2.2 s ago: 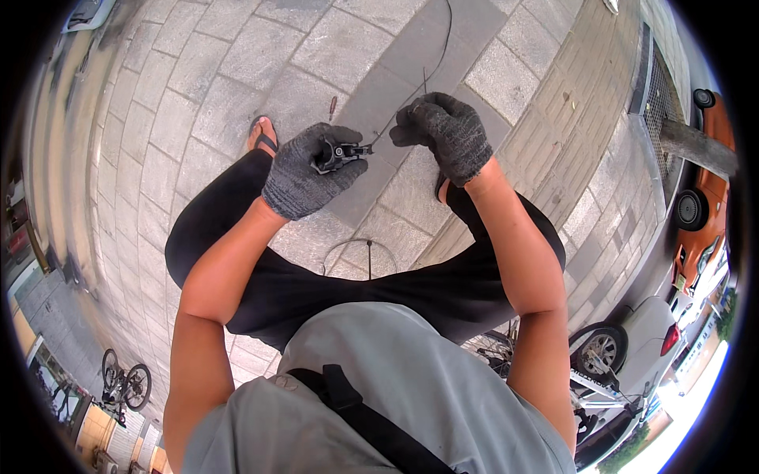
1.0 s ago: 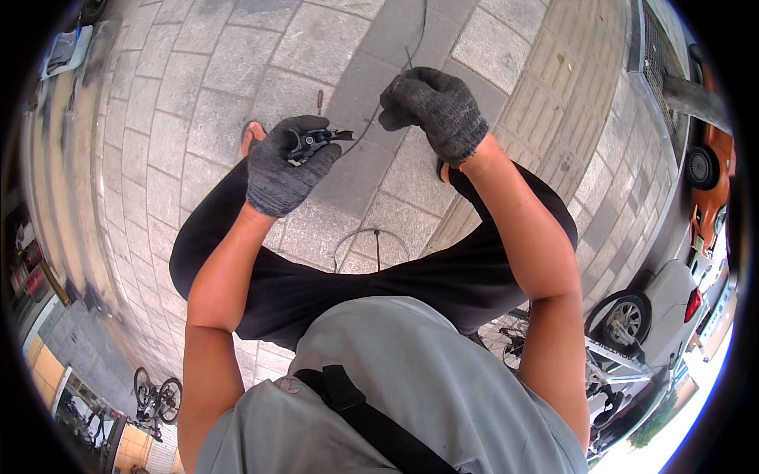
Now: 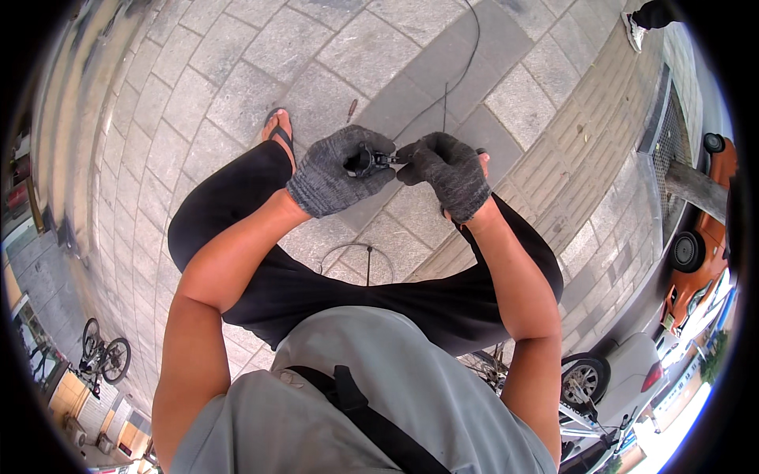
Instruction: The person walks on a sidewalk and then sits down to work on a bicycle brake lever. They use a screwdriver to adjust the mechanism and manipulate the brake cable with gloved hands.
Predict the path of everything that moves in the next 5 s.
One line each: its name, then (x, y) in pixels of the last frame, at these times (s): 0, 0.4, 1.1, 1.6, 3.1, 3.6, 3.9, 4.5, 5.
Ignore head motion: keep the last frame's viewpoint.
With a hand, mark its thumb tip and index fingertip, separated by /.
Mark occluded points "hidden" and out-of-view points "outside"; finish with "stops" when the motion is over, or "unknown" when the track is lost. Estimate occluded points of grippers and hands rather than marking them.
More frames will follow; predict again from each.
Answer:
black bicycle brake lever body: (371, 161) (369, 164) (361, 160) (361, 158) (384, 163) (384, 163) (388, 167) (388, 170) (379, 157)
left hand: (384, 179)/(385, 149) (385, 182)/(386, 154) (380, 183)/(380, 152) (379, 180)/(379, 152) (389, 176)/(395, 151) (393, 175)/(396, 153) (391, 177)/(397, 157) (390, 178)/(398, 159) (392, 172)/(393, 150)
right hand: (415, 151)/(412, 156) (409, 164)/(411, 167) (413, 159)/(402, 155) (410, 162)/(401, 155) (414, 159)/(409, 164) (416, 160)/(411, 163) (415, 166)/(413, 175) (409, 164)/(408, 173) (412, 154)/(407, 162)

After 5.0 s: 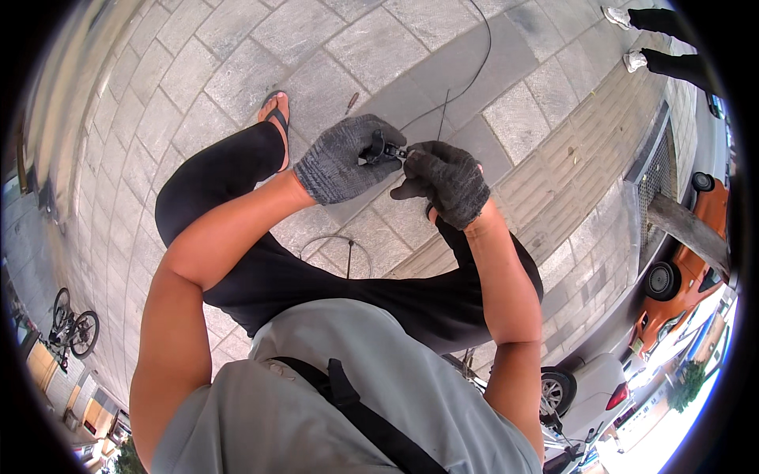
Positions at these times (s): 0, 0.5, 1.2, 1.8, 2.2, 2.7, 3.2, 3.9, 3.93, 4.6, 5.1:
black bicycle brake lever body: (382, 152) (379, 153) (376, 149) (356, 122) (359, 124) (367, 137) (364, 148) (344, 116) (344, 115) (339, 106) (347, 112)
small metal pin: hidden hidden hidden hidden (450, 128) (437, 136) (429, 139) (466, 119) (467, 119) (458, 120) (451, 123)
left hand: (392, 168)/(397, 146) (390, 168)/(396, 143) (387, 168)/(391, 142) (377, 141)/(373, 116) (380, 143)/(376, 117) (387, 158)/(386, 134) (383, 170)/(385, 147) (359, 131)/(362, 107) (360, 130)/(362, 106) (355, 118)/(358, 93) (364, 127)/(367, 104)
right hand: (416, 153)/(408, 160) (419, 158)/(407, 161) (420, 154)/(409, 156) (466, 128)/(463, 126) (456, 133)/(450, 115) (443, 140)/(440, 126) (436, 143)/(430, 129) (472, 122)/(466, 110) (472, 121)/(467, 109) (464, 124)/(460, 112) (458, 128)/(452, 114)

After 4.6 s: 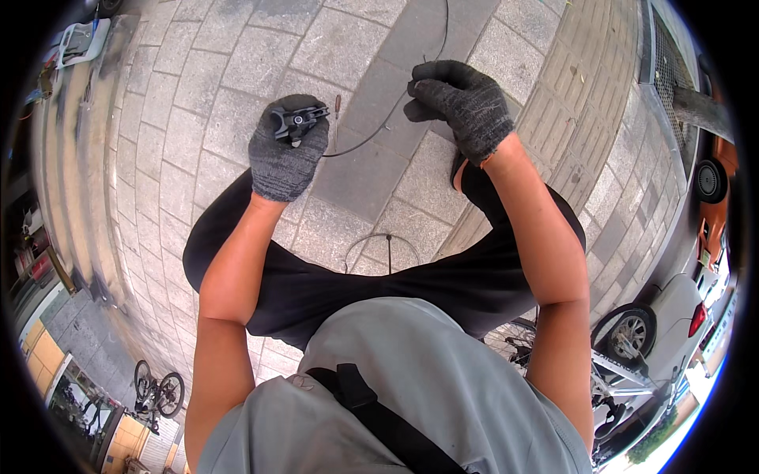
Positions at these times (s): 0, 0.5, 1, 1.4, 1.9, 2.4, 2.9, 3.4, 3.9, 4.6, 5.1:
black bicycle brake lever body: (299, 122) (308, 125) (312, 127) (314, 128) (315, 129) (319, 134) (319, 136) (322, 136) (320, 135) (323, 134) (346, 136)
small metal pin: (415, 84) (408, 91) (410, 89) (410, 90) (410, 91) (406, 96) (401, 100) (398, 103) (396, 101) (398, 100) (373, 128)
left hand: (319, 125)/(311, 103) (330, 131)/(322, 109) (333, 135)/(326, 111) (336, 136)/(329, 113) (340, 137)/(332, 115) (343, 140)/(335, 122) (343, 143)/(333, 119) (345, 146)/(336, 121) (341, 142)/(334, 119) (345, 142)/(339, 119) (354, 146)/(355, 119)
right hand: (421, 85)/(416, 75) (415, 93)/(407, 81) (415, 94)/(406, 80) (414, 95)/(406, 80) (412, 97)/(405, 82) (411, 102)/(403, 89) (404, 102)/(398, 92) (402, 107)/(395, 96) (402, 106)/(396, 92) (402, 102)/(399, 96) (382, 126)/(378, 126)

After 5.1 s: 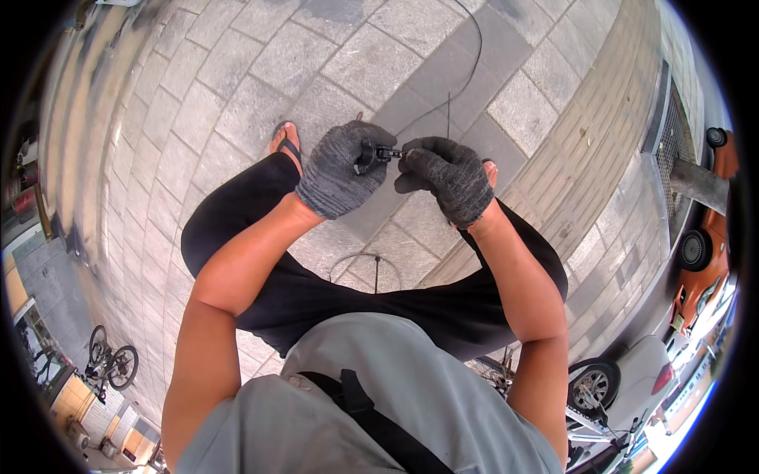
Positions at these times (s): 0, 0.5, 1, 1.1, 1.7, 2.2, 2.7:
right hand: (413, 155)/(406, 153) (412, 154)/(408, 156) (410, 154)/(405, 150) (409, 156)/(403, 148) (409, 151)/(401, 148) (407, 160)/(401, 150) (399, 168)/(406, 148)

